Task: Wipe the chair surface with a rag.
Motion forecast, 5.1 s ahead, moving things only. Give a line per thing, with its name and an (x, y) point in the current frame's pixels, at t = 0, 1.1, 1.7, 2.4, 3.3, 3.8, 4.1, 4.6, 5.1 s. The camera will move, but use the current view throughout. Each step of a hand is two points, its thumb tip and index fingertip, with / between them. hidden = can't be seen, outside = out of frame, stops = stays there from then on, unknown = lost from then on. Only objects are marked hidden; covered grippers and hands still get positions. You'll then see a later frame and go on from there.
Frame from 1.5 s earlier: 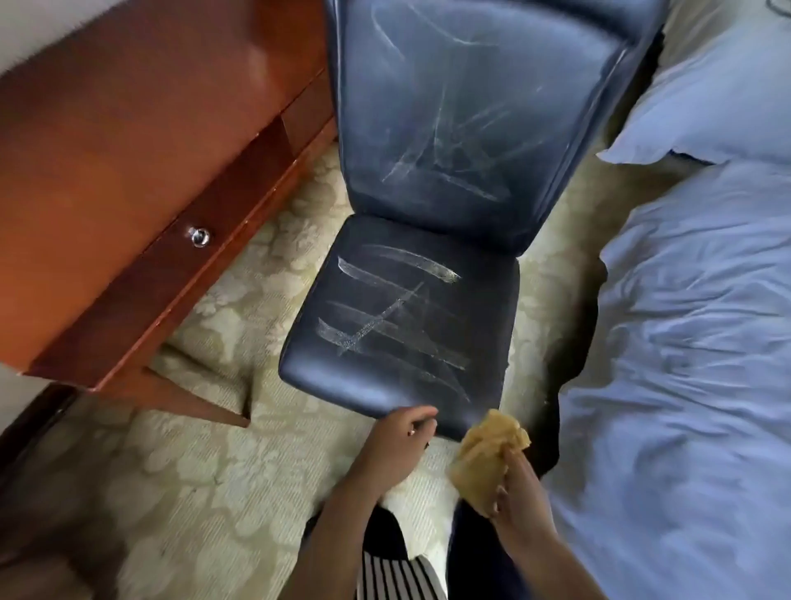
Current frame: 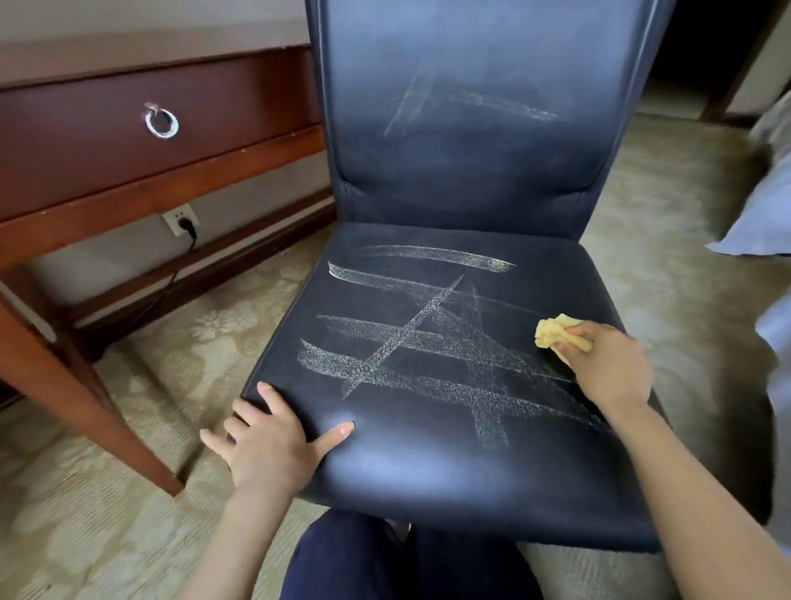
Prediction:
yellow rag: (559, 333) (388, 403) (613, 336) (417, 392) (598, 341) (391, 361) (468, 401) (665, 402) (402, 370)
black leather swivel chair: (455, 287) (423, 293) (418, 294) (430, 298) stops
left hand: (360, 418)/(258, 387) (345, 408)/(319, 368) (353, 401)/(325, 373) (307, 377)/(299, 352) (317, 385)/(321, 366) (309, 384)/(312, 361) stops
right hand: (558, 338)/(569, 328) (378, 427)/(385, 410) (617, 325)/(632, 323) (403, 402)/(405, 393) (601, 341)/(607, 332) (378, 374)/(374, 363) (459, 416)/(455, 403) (661, 409)/(670, 397) (381, 382)/(378, 372)

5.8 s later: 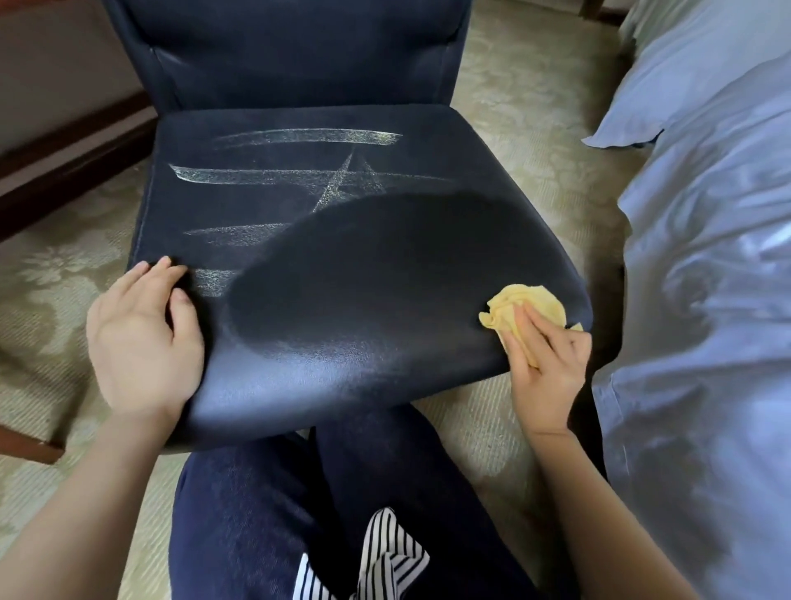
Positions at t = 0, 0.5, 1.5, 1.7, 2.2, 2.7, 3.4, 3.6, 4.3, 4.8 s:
yellow rag: (524, 313) (528, 303) (435, 370) (520, 358) (421, 341) (190, 364) (295, 407) (221, 419) (81, 290) (239, 394)
left hand: (174, 290)/(176, 267) (180, 295)/(181, 271) (150, 307)/(151, 278) (144, 305)/(149, 277) (145, 321)/(148, 282) (124, 319)/(128, 285) (161, 438)/(79, 353) (145, 438)/(77, 351) (149, 427)/(29, 348) (170, 414)/(86, 325)
right hand: (511, 324)/(523, 306) (512, 311)/(523, 293) (432, 382)/(417, 373) (519, 371)/(512, 352) (423, 356)/(399, 350) (213, 372)/(177, 382) (309, 400)/(318, 423) (231, 413)/(252, 430) (96, 283)/(60, 283) (274, 410)/(235, 430)

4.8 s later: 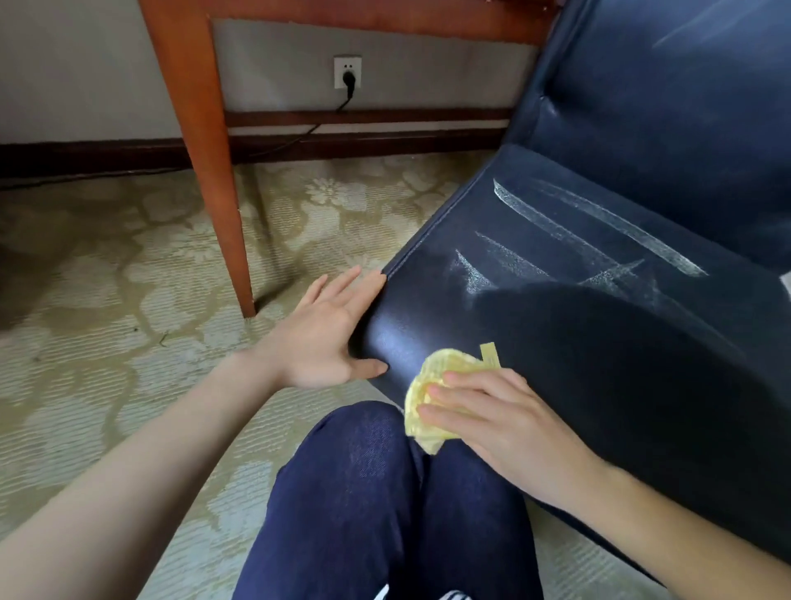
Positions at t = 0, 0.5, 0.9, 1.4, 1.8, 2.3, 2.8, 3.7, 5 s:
yellow rag: (442, 391) (488, 363) (440, 215) (428, 285) (475, 391) (448, 219) (366, 302) (527, 411) (563, 383)
left hand: (387, 365)/(386, 266) (416, 396)/(399, 262) (419, 391)/(399, 263) (417, 393)/(397, 264) (401, 409)/(380, 269) (349, 416)/(317, 295) (354, 403)/(309, 287) (495, 308)/(463, 257) (499, 281)/(474, 243)
right hand: (455, 425)/(425, 417) (492, 378)/(476, 362) (435, 211)/(426, 212) (431, 307)/(417, 285) (487, 410)/(464, 397) (446, 222)/(436, 215) (364, 303)/(360, 302) (535, 429)/(511, 405) (548, 408)/(538, 379)

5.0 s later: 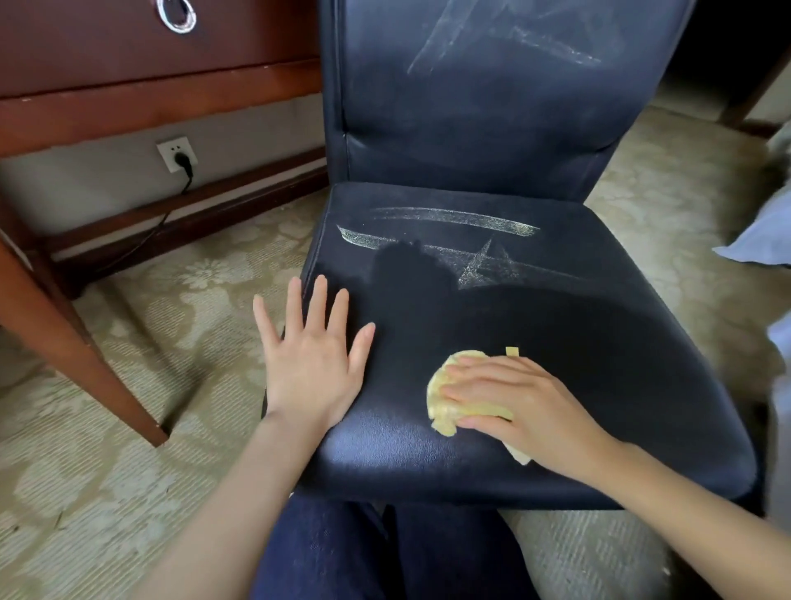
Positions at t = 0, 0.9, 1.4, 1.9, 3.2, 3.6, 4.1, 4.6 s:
yellow rag: (460, 390) (328, 259) (449, 318) (566, 263) (553, 280) (467, 250) (446, 393) (634, 384)
black leather swivel chair: (457, 256) (457, 256) (457, 256) (457, 256) (457, 256) (457, 256) (457, 256) (474, 254)
left hand: (367, 323)/(339, 291) (335, 318)/(299, 285) (325, 308)/(296, 275) (328, 308)/(303, 277) (324, 308)/(317, 280) (325, 302)/(317, 277) (319, 293)/(313, 271) (508, 376)/(475, 336)
right hand: (455, 420)/(439, 395) (328, 257)/(326, 255) (447, 326)/(438, 338) (570, 259)/(562, 256) (560, 278)/(545, 275) (479, 257)/(466, 251) (463, 425)/(431, 411) (646, 404)/(623, 374)

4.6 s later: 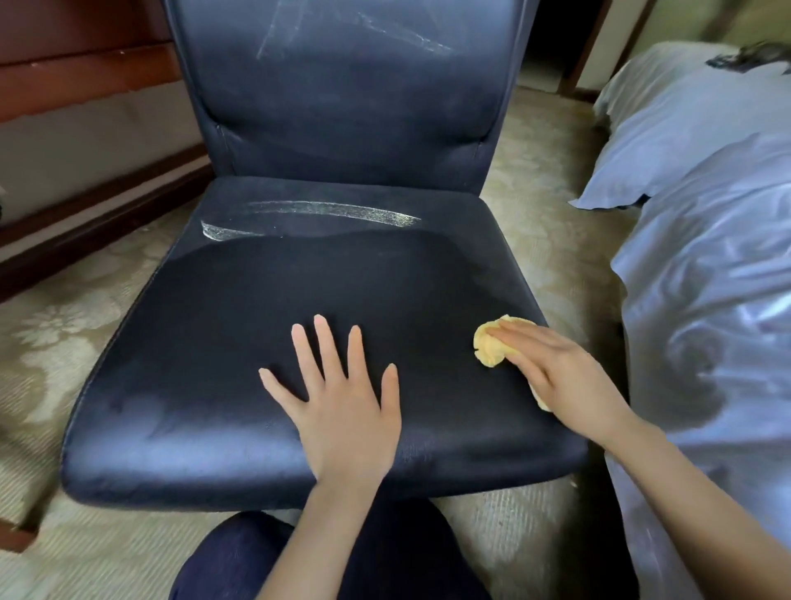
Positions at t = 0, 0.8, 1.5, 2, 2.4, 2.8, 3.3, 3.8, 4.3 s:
yellow rag: (498, 341) (455, 330) (456, 344) (462, 267) (392, 373) (481, 366) (529, 264) (415, 378) (440, 464)
black leather swivel chair: (342, 247) (358, 249) (383, 260) stops
left hand: (386, 364)/(351, 331) (335, 365)/(310, 328) (333, 353)/(322, 314) (333, 351)/(325, 312) (328, 355)/(322, 313) stops
right hand: (510, 357)/(489, 334) (465, 345)/(446, 321) (467, 365)/(444, 342) (471, 267)/(457, 252) (405, 384)/(380, 364) (489, 381)/(470, 356) (530, 253)/(521, 254) (423, 390)/(407, 363) (446, 469)/(431, 443)

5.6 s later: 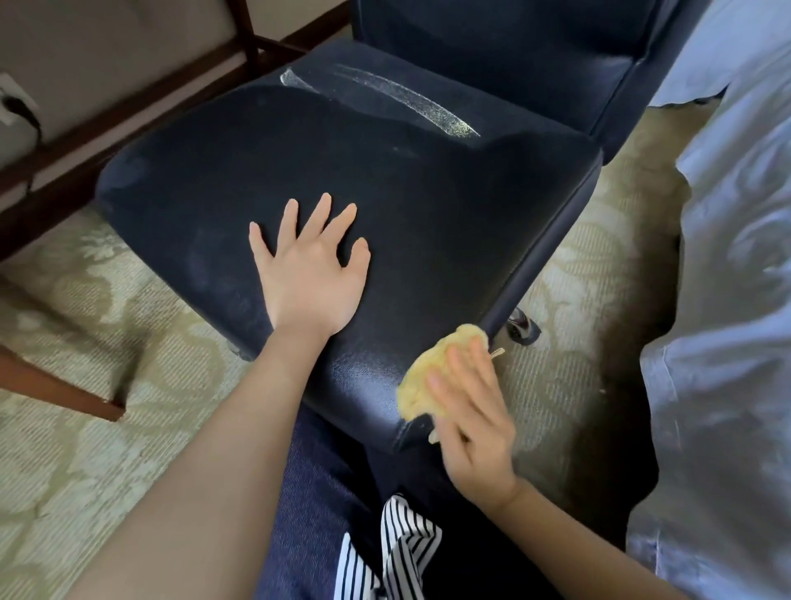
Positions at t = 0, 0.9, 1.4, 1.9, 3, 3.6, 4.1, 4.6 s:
yellow rag: (435, 374) (515, 180) (368, 256) (407, 376) (346, 200) (443, 165) (401, 190) (375, 210)
black leather swivel chair: (405, 141) (405, 141) (405, 141) (405, 141) (411, 142) (432, 122) stops
left hand: (356, 236)/(348, 204) (347, 237)/(343, 202) (325, 231)/(342, 199) (320, 230)/(335, 201) (300, 226)/(320, 195) (424, 215)/(433, 199) (345, 156)/(367, 160) (271, 150)/(286, 150)
right hand: (434, 393)/(420, 361) (515, 161)/(506, 151) (377, 255)/(354, 239) (415, 376)/(393, 367) (358, 196)/(336, 179) (463, 116)/(420, 114) (424, 141)/(384, 143) (422, 170)/(411, 176)

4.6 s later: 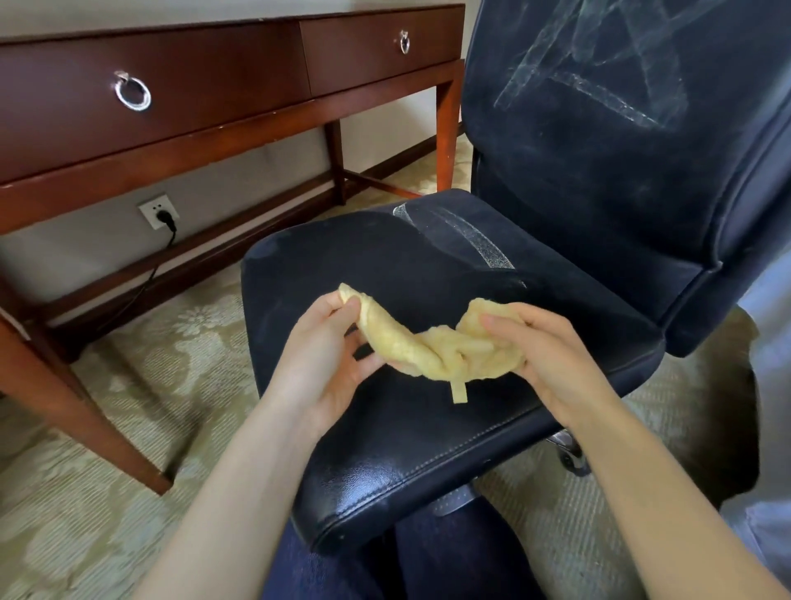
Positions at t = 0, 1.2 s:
yellow rag: (439, 348) (544, 363)
left hand: (363, 298)/(375, 300) (446, 373)/(471, 358)
right hand: (480, 317)/(470, 321) (469, 328)/(506, 329)

